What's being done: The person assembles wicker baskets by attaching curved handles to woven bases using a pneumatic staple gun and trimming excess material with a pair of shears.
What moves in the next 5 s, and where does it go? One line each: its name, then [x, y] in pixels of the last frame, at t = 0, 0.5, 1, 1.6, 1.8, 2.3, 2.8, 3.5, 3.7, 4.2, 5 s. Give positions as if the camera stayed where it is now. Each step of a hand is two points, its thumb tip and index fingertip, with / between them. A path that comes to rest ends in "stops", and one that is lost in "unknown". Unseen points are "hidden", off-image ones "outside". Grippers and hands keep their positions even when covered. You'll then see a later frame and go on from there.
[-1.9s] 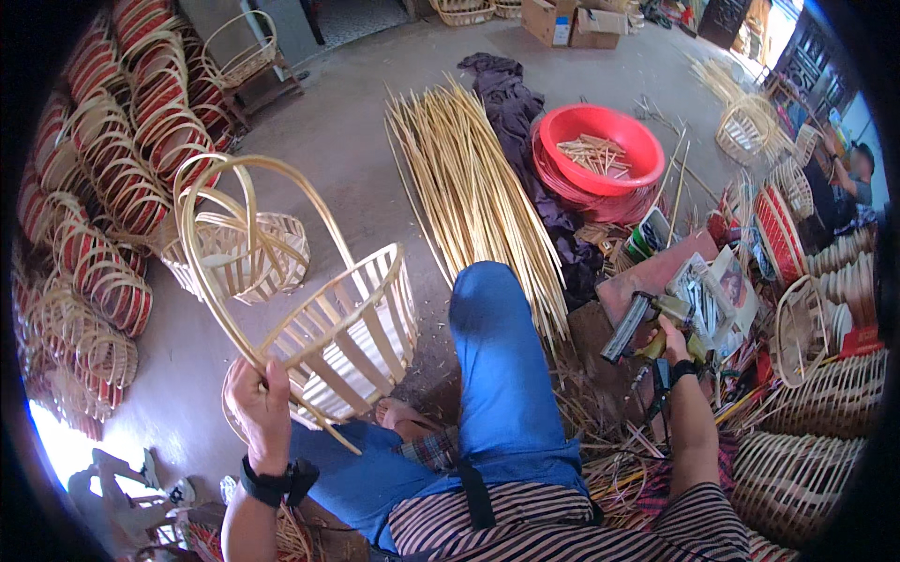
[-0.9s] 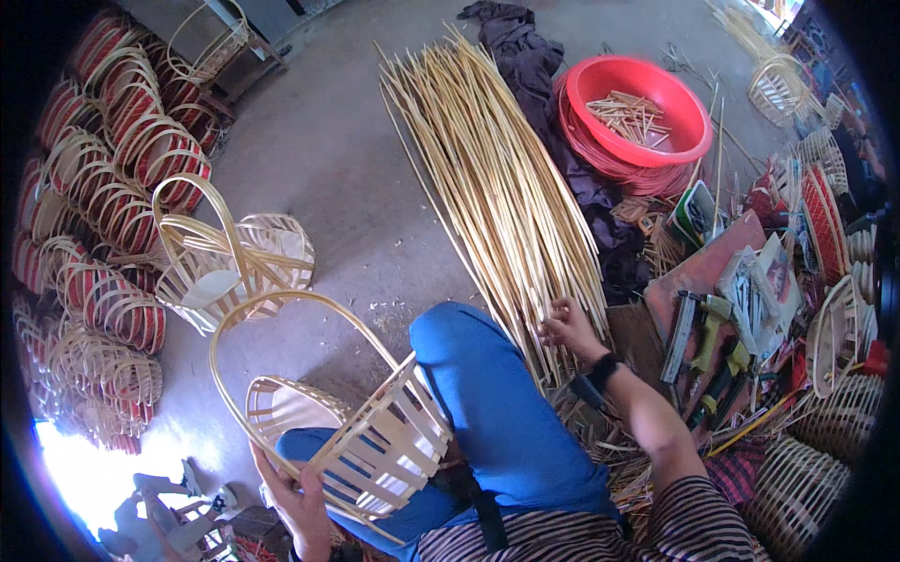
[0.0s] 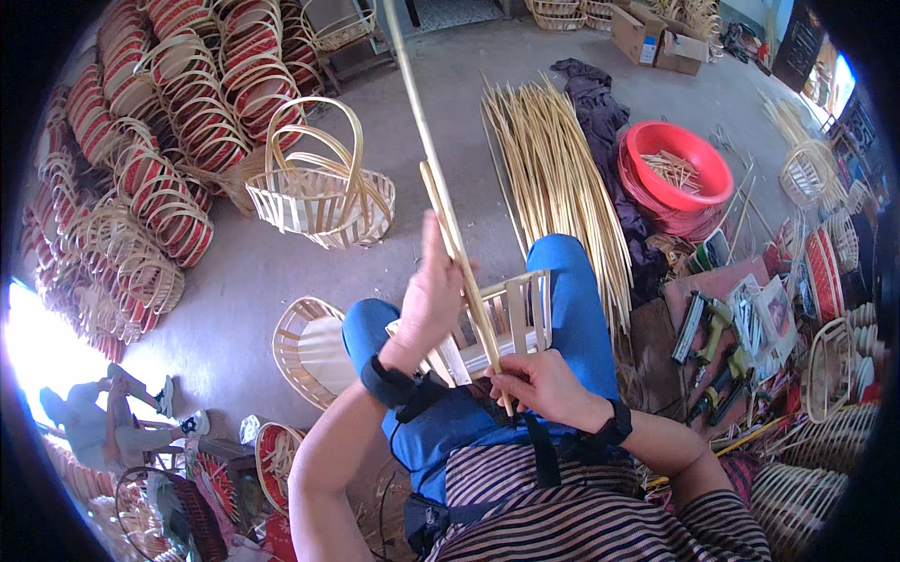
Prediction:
oval wicker basket with arched handle: [492, 326] [496, 329] [465, 339] [432, 356] [433, 356] [435, 355] [437, 351] [435, 354] [425, 362] [423, 364] [485, 337]
long pale wicker strip: [439, 190] [429, 204] [497, 195] hidden hidden hidden hidden hidden hidden hidden hidden
left hand: [473, 256]/[475, 226] [441, 188]/[468, 211] [430, 351]/[431, 296] [388, 385]/[374, 346] [385, 385]/[373, 349] [391, 382]/[372, 349] [396, 378]/[375, 345] [386, 389]/[370, 355] [374, 427]/[366, 393] [372, 465]/[368, 427] [482, 325]/[479, 276]
right hand: [503, 369]/[501, 377] [497, 379]/[509, 384] [521, 371]/[519, 376] [572, 329]/[576, 327] [585, 335]/[588, 335] [583, 336]/[587, 328] [578, 336]/[579, 331] [593, 317]/[596, 315] [616, 300]/[622, 295] [610, 289]/[611, 297] [580, 327]/[571, 329]

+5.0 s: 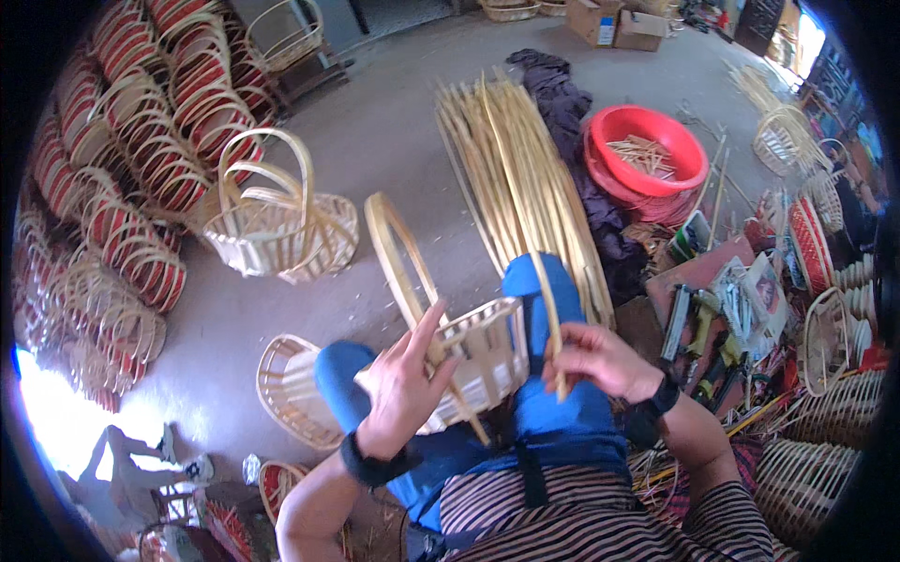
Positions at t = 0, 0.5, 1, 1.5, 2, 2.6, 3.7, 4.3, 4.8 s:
oval wicker basket with arched handle: [467, 365] [474, 356] [475, 347] [466, 330] [470, 341] [475, 338] [471, 350] stops
yellow-green staple gun with black magazine: [721, 362] [721, 362] [721, 362] [721, 362] [734, 349] [587, 395] [583, 388] [564, 400] [574, 391]
long pale wicker strip: [526, 232] [397, 222] [392, 235] [360, 206] [407, 225] [430, 250] [427, 242] [422, 247] [421, 234]
left hand: [463, 353]/[453, 304] [412, 230]/[448, 235] [412, 205]/[427, 229] [466, 358]/[449, 286] [490, 345]/[470, 275] [499, 336]/[479, 269] [454, 266]/[449, 231] [455, 275]/[450, 238] [447, 243]/[414, 213]
right hand: [565, 342]/[555, 345] [497, 405]/[504, 401] [477, 385]/[493, 397] [642, 321]/[641, 319] [726, 333]/[733, 334] [594, 416]/[586, 394] [582, 409]/[577, 384] [569, 422]/[557, 400] [578, 415]/[567, 388]

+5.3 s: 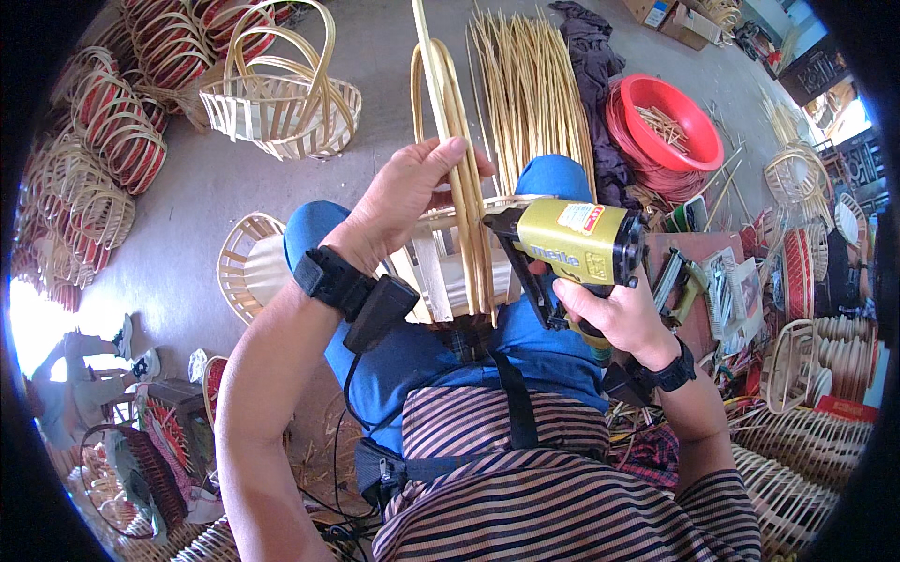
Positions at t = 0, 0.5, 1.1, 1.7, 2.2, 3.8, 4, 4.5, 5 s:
oval wicker basket with arched handle: [457, 260] [459, 261] [457, 265] [418, 266] [490, 156] [554, 117] [553, 118] [505, 153] [497, 215]
olive staple gun with long silver magazine: [682, 288] [682, 288] [682, 288] [682, 288] [674, 286] [582, 180] [590, 181] [711, 170] [662, 301]
yellow-green staple gun with black magazine: [570, 250] [554, 263] [554, 271] [729, 314] [744, 342] stops
long pale wicker strip: [442, 119] [452, 115] [450, 116] [294, 91] [296, 72] [296, 159] [300, 157] [295, 86] outside
left hand: [470, 124]/[496, 156] [483, 134]/[504, 163] [483, 134]/[503, 164] [344, 56]/[360, 38] [365, 70]/[346, 54] [401, 112]/[391, 91] [402, 111]/[391, 94] [374, 66]/[381, 43] [508, 90]/[538, 84]
right hand: [570, 277]/[559, 240] [558, 288]/[553, 256] [551, 301]/[547, 266] [688, 327]/[708, 315] [671, 292]/[686, 285] [518, 222]/[511, 199] [523, 218]/[519, 206] [621, 196]/[608, 164] [671, 289]/[665, 289]

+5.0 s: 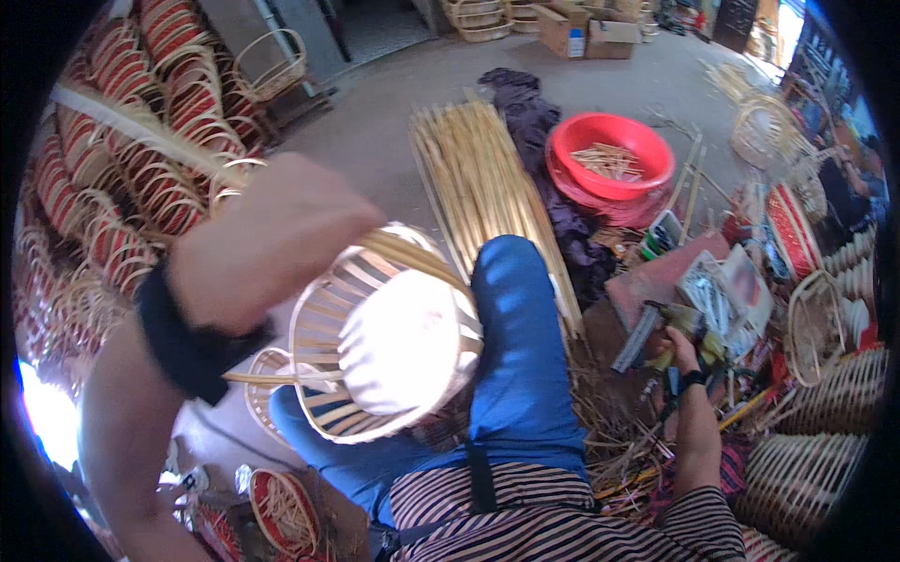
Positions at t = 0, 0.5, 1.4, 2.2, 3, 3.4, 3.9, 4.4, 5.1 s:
oval wicker basket with arched handle: [387, 334] [400, 348] [393, 358] [386, 358] [377, 361] [376, 364] [378, 362] [387, 361] [394, 359]
olive staple gun with long silver magazine: [667, 332] [668, 319] [668, 319] [668, 319] [668, 319] [668, 319] [668, 319] [664, 325] [641, 285]
long pale wicker strip: [260, 190] [305, 157] [290, 260] [283, 278] [303, 255] [310, 251] [309, 256] [318, 249] [334, 238]
left hand: [365, 234]/[392, 216] [410, 212]/[408, 208] [280, 280]/[258, 241] [230, 344]/[227, 316] [299, 297]/[289, 232] [301, 276]/[294, 224] [283, 286]/[284, 243] [303, 276]/[301, 234] [343, 247]/[345, 213]
right hand: [675, 315]/[670, 318] [469, 219]/[464, 186] [398, 247]/[407, 233] [386, 232]/[411, 206] [404, 213]/[425, 199] [400, 226]/[422, 209] [409, 241]/[399, 181] [670, 300]/[685, 290] [641, 282]/[640, 284]

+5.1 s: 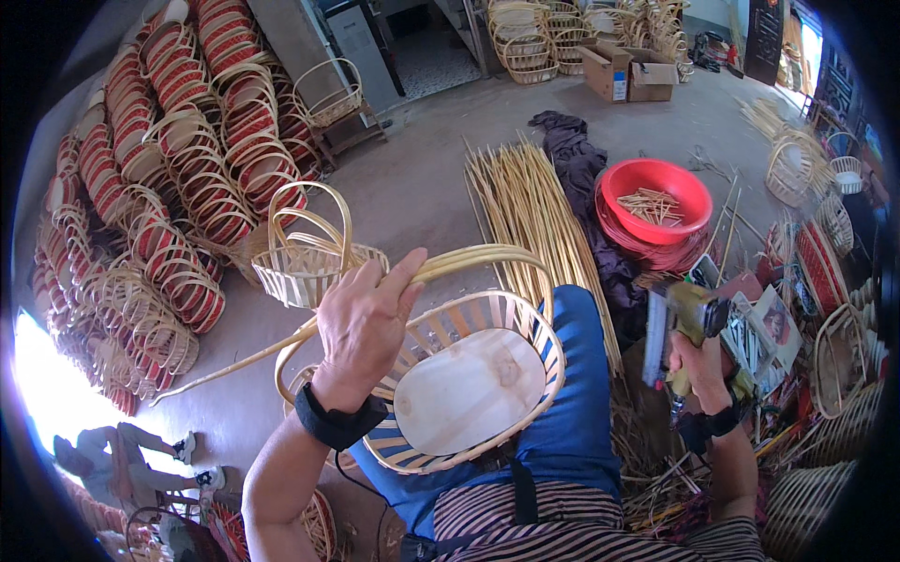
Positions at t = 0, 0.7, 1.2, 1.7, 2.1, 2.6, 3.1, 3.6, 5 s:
oval wicker basket with arched handle: [461, 382] [451, 384] [442, 387] [439, 390] [448, 385] [456, 381] [443, 389] [441, 391] [459, 386]
olive staple gun with long silver magazine: [682, 326] [566, 318] [536, 344] [506, 346] [544, 309] [578, 284] [512, 342] [513, 341] [466, 404]
long pale wicker strip: [415, 267] [408, 272] [398, 275] [391, 275] [383, 268] [373, 259] [399, 266] [402, 265] [380, 277]
left hand: [423, 276]/[427, 245] [425, 280]/[423, 245] [428, 273]/[432, 232] [414, 273]/[422, 208] [407, 257]/[410, 203] [344, 294]/[337, 260] [404, 283]/[385, 246] [404, 278]/[390, 247] [351, 328]/[338, 290]
right hand: [682, 323]/[681, 324] [566, 336]/[561, 308] [540, 370]/[530, 340] [516, 377]/[507, 351] [555, 315]/[547, 291] [584, 290]/[576, 265] [519, 370]/[514, 348] [522, 368]/[509, 339] [409, 280]/[387, 219]

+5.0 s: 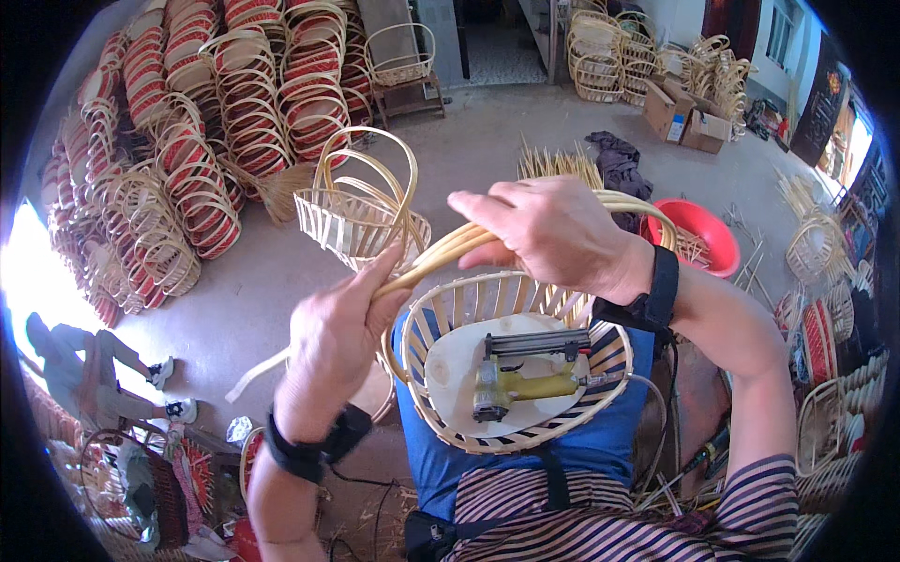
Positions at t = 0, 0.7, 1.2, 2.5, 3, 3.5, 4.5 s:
oval wicker basket with arched handle: [513, 362] [519, 383] [518, 372] [512, 361] [508, 362] [523, 366] [533, 356]
olive staple gun with long silver magazine: [523, 377] [523, 377] [523, 377] [523, 377] [494, 375] [521, 344] [637, 249]
long pale wicker strip: [457, 236] [449, 255] [480, 258] [505, 218] [515, 201] [534, 198] [531, 190]
left hand: [411, 281]/[404, 239] [446, 276]/[413, 243] [448, 362]/[433, 355] [438, 322]/[431, 318] [429, 314]/[421, 320] [475, 295]/[463, 295] [497, 273]/[476, 275]
right hand: [487, 246]/[479, 180] [452, 353]/[425, 211] [477, 292]/[494, 235] [524, 228]/[547, 196] [515, 369]/[492, 321] [542, 358]/[535, 341] [636, 290]/[627, 263]

